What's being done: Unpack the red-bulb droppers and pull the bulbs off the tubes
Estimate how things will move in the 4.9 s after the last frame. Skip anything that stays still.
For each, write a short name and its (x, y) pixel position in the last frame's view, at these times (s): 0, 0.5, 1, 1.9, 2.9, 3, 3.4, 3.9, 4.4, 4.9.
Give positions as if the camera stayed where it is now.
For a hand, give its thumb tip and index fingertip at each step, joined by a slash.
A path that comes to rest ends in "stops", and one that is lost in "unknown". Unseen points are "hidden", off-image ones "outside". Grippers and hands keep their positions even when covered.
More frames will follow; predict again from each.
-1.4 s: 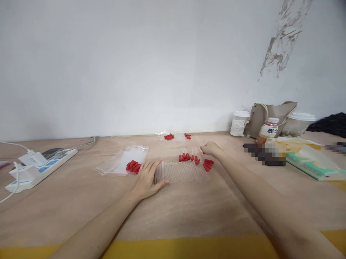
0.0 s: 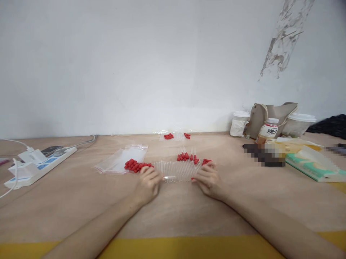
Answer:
red rubber bulb: (194, 179) (209, 156) (207, 161) hidden hidden hidden hidden hidden hidden hidden
clear dropper tube: (169, 178) (155, 163) (157, 170) hidden hidden hidden hidden hidden hidden hidden
red rubber bulb: (195, 158) (195, 158) (195, 158) (195, 158) (195, 158) (196, 154) (191, 162) (170, 175) (171, 184) (136, 149)
clear dropper tube: (195, 150) (195, 150) (195, 150) (195, 150) (194, 150) (194, 145) (198, 155) (181, 175) (178, 185) (192, 163)
left hand: (162, 177)/(166, 178) (153, 167)/(157, 166) (160, 174)/(162, 172) (159, 174)/(162, 169) (159, 173)/(160, 169) (159, 173)/(160, 169) (164, 172)/(165, 168) (170, 176)/(171, 175) (164, 181)/(169, 184) (133, 153)/(136, 148)
right hand: (195, 178)/(194, 180) (211, 158)/(212, 156) (208, 163)/(210, 166) (202, 151)/(202, 153) (194, 156)/(195, 157) (195, 151)/(196, 154) (193, 156)/(194, 156) (185, 176)/(183, 174) (184, 186)/(187, 191) (194, 166)/(190, 166)

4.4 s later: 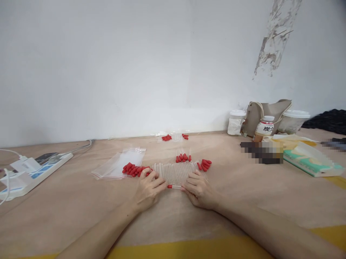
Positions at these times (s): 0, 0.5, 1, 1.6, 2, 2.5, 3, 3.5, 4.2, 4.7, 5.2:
red rubber bulb: (170, 186) (134, 152) (135, 162) (127, 166) (126, 179) (135, 184) (133, 181) stops
clear dropper tube: (177, 187) (190, 165) (180, 170) (177, 172) hidden hidden hidden hidden hidden hidden hidden
left hand: (163, 184)/(168, 186) (130, 157)/(133, 152) (134, 164)/(134, 162) (135, 165)/(132, 167) (128, 162)/(126, 164) (133, 189)/(126, 188) (130, 183)/(125, 179) (142, 164)/(138, 166) (184, 154)/(179, 158) (185, 158)/(183, 160) (171, 163)/(169, 168)
right hand: (183, 188)/(186, 193) (192, 167)/(188, 167) (183, 170)/(182, 169) (180, 172)/(180, 173) (185, 167)/(182, 165) (186, 169)/(183, 166) (187, 168)/(184, 165) (201, 159)/(200, 160) (199, 187)/(204, 172) (198, 169)/(201, 166) (197, 168)/(200, 163)

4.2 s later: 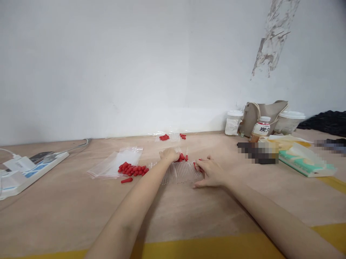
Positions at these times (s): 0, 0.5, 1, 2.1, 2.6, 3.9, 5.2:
red rubber bulb: (175, 159) (176, 160) (168, 161) (157, 177) (165, 186) (121, 177) (122, 180)
clear dropper tube: hidden hidden (172, 150) (170, 173) (173, 186) (191, 164) hidden
left hand: (181, 154)/(176, 158) (182, 158)/(180, 160) (168, 163)/(165, 168) (159, 179)/(159, 178) (163, 185)/(162, 186) (119, 180)/(119, 179) (188, 158)/(180, 155)
right hand: (195, 187)/(200, 172) (194, 169)/(198, 166) (194, 168)/(196, 164) (190, 166)/(189, 161) (177, 184)/(176, 186) (194, 165)/(192, 167) (204, 160)/(204, 165)

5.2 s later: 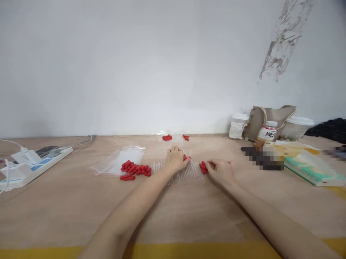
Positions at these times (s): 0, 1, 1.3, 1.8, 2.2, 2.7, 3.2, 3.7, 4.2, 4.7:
red rubber bulb: hidden (165, 186) (166, 187) (150, 179) (116, 169) (124, 175) hidden hidden hidden hidden
clear dropper tube: hidden (176, 186) (174, 187) (190, 173) (191, 164) (190, 169) hidden hidden hidden hidden
red rubber bulb: hidden (177, 160) (177, 160) (177, 160) (177, 160) (177, 160) (177, 160) (177, 160) (162, 177) (163, 186)
clear dropper tube: hidden hidden hidden hidden hidden hidden hidden hidden (177, 176) (173, 186)
left hand: (191, 159)/(182, 156) (162, 186)/(162, 186) (169, 189)/(170, 183) (150, 177)/(152, 178) (119, 169)/(118, 169) (123, 172)/(119, 171) (150, 162)/(149, 165) (178, 156)/(175, 156) (163, 176)/(161, 176) (165, 188)/(166, 182)
right hand: (207, 162)/(207, 167) (179, 188)/(175, 180) (179, 186)/(177, 186) (194, 174)/(191, 174) (196, 166)/(192, 166) (194, 170)/(191, 168) (202, 163)/(199, 162) (206, 163)/(204, 163) (190, 176)/(188, 165) (178, 186)/(174, 184)

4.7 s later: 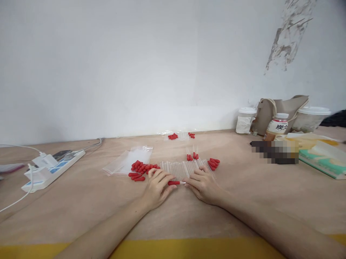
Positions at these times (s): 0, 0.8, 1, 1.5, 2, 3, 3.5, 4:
red rubber bulb: (174, 183) (167, 184) (151, 162) (143, 159) (144, 164) hidden hidden hidden
clear dropper tube: (183, 183) (188, 182) (199, 164) (196, 167) (189, 170) hidden hidden hidden
left hand: (176, 186)/(176, 180) (164, 183)/(168, 185) (148, 167)/(151, 163) (142, 161)/(142, 160) (143, 162)/(144, 164) (122, 155)/(127, 154) (187, 157)/(184, 157) unknown
right hand: (188, 183)/(184, 181) (197, 181)/(194, 183) (201, 165)/(197, 165) (198, 165)/(195, 166) (189, 175)/(191, 169) (196, 168)/(195, 166) (204, 168)/(202, 171) (204, 167)/(202, 167)

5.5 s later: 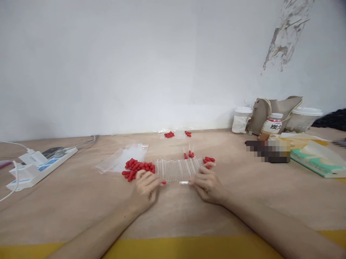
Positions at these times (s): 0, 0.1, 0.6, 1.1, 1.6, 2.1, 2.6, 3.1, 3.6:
red rubber bulb: (163, 183) (154, 173) (119, 161) (123, 169) hidden hidden hidden hidden hidden
clear dropper tube: (185, 183) (195, 170) (188, 161) (182, 168) hidden hidden hidden hidden hidden
red rubber bulb: (185, 156) (185, 156) (185, 156) (185, 156) (185, 156) (185, 157) (164, 165) (166, 182) (170, 189)
clear dropper tube: (184, 149) (184, 149) (184, 149) (184, 149) (184, 149) (182, 155) (178, 162) (175, 181) (177, 188)
left hand: (158, 183)/(164, 184) (150, 175)/(156, 173) (120, 162)/(115, 161) (123, 162)/(121, 168) (145, 157)/(142, 158) (188, 157)/(183, 157) (165, 166)/(165, 167) (168, 183)/(168, 180) (169, 188)/(167, 191)
right hand: (193, 181)/(192, 184) (199, 172)/(197, 175) (192, 160)/(189, 162) (183, 169)/(187, 169) (197, 156)/(198, 158) (201, 158)/(201, 161) (193, 169)/(195, 164) (181, 181)/(179, 181) (184, 185)/(184, 189)

